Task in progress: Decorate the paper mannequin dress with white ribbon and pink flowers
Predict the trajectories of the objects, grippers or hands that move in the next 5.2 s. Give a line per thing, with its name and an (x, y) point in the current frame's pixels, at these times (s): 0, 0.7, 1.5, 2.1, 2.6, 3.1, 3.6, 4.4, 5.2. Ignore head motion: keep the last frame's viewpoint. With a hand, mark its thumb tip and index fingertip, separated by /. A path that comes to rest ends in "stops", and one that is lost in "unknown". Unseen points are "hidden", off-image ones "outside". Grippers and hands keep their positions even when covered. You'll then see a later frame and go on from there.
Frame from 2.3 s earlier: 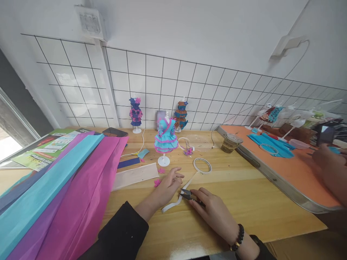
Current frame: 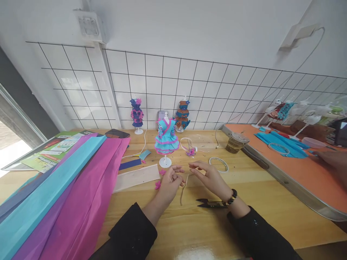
left hand: (183, 178)/(182, 169) (181, 176)/(178, 166) (182, 178)/(182, 168) (182, 179)/(184, 168) (181, 179)/(184, 167) (177, 174)/(179, 164) (183, 174)/(186, 173) (170, 164)/(178, 170) (172, 165)/(182, 171)
right hand: (194, 169)/(190, 167) (184, 168)/(181, 170) (184, 170)/(181, 171) (183, 168)/(183, 171) (186, 165)/(184, 171) (187, 167)/(186, 172) (188, 165)/(183, 177) (182, 172)/(180, 168) (182, 171)/(179, 170)

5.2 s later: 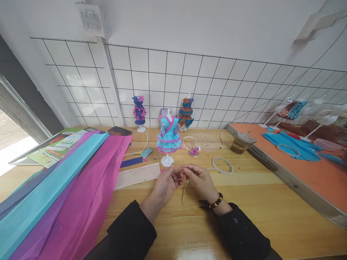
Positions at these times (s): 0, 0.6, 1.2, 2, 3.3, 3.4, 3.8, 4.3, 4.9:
left hand: (174, 164)/(184, 170) (180, 168)/(186, 174) (176, 166)/(186, 177) (178, 166)/(190, 184) (174, 163)/(185, 179) (176, 164)/(185, 179) (171, 160)/(168, 156) (171, 155)/(171, 160) (170, 155)/(171, 161)
right hand: (184, 171)/(181, 169) (182, 174)/(184, 172) (183, 172)/(183, 173) (184, 172)/(185, 177) (185, 172)/(180, 172) (185, 171)/(181, 172) (185, 168)/(182, 171) (183, 145)/(178, 144) (173, 138)/(170, 139)

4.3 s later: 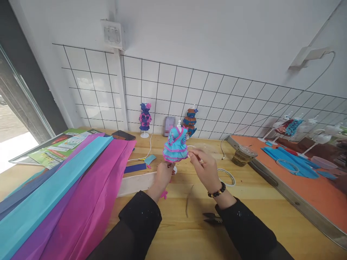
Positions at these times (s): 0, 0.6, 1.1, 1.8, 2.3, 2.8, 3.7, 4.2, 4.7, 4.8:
right hand: (192, 155)/(186, 154) (182, 147)/(179, 147) (180, 145)/(177, 144) (184, 144)/(181, 143) (181, 139)/(179, 140) stops

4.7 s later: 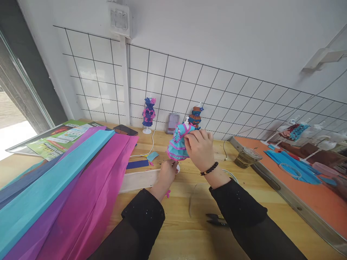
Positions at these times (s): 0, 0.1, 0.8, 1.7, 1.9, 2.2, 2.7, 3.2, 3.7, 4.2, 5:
right hand: (187, 138)/(186, 140) (186, 139)/(186, 140) (192, 134)/(190, 135) (187, 135)/(191, 136) (187, 134)/(194, 136) (187, 134)/(197, 135) (187, 136)/(198, 134) (188, 135)/(190, 136) stops

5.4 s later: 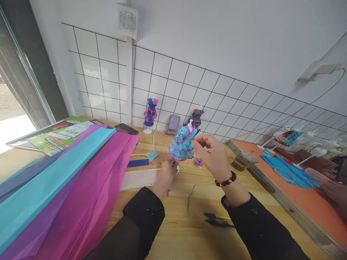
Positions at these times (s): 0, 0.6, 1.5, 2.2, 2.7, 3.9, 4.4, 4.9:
pink paper flower: hidden hidden (171, 176) (181, 175) (181, 175) (198, 163) (201, 146) (201, 147)
left hand: (177, 163)/(178, 168) (176, 167)/(176, 165) (169, 169)/(169, 174) (181, 171)/(183, 168) (181, 176)/(180, 166) (195, 132)/(190, 108) (193, 139)/(179, 112) (193, 138)/(196, 116)
right hand: (195, 143)/(196, 143) (186, 189)/(184, 194) (175, 180)/(173, 183) (184, 176)/(182, 181) (187, 174)/(185, 169) (201, 164)/(202, 154) (204, 147)/(207, 135) (205, 147)/(207, 136)

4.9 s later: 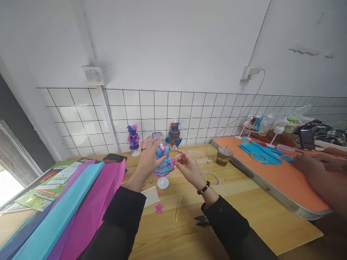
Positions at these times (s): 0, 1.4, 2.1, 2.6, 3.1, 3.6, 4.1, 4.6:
pink paper flower: (173, 162) (164, 153) (164, 155) (163, 154) stops
left hand: (166, 156)/(163, 138) (160, 153)/(164, 140) stops
right hand: (176, 162)/(176, 151) (167, 154)/(168, 139) (168, 158)/(164, 157) (165, 156)/(164, 156) (164, 153)/(163, 152) (163, 153)/(164, 153) (163, 152)/(167, 150) (163, 153)/(168, 149)

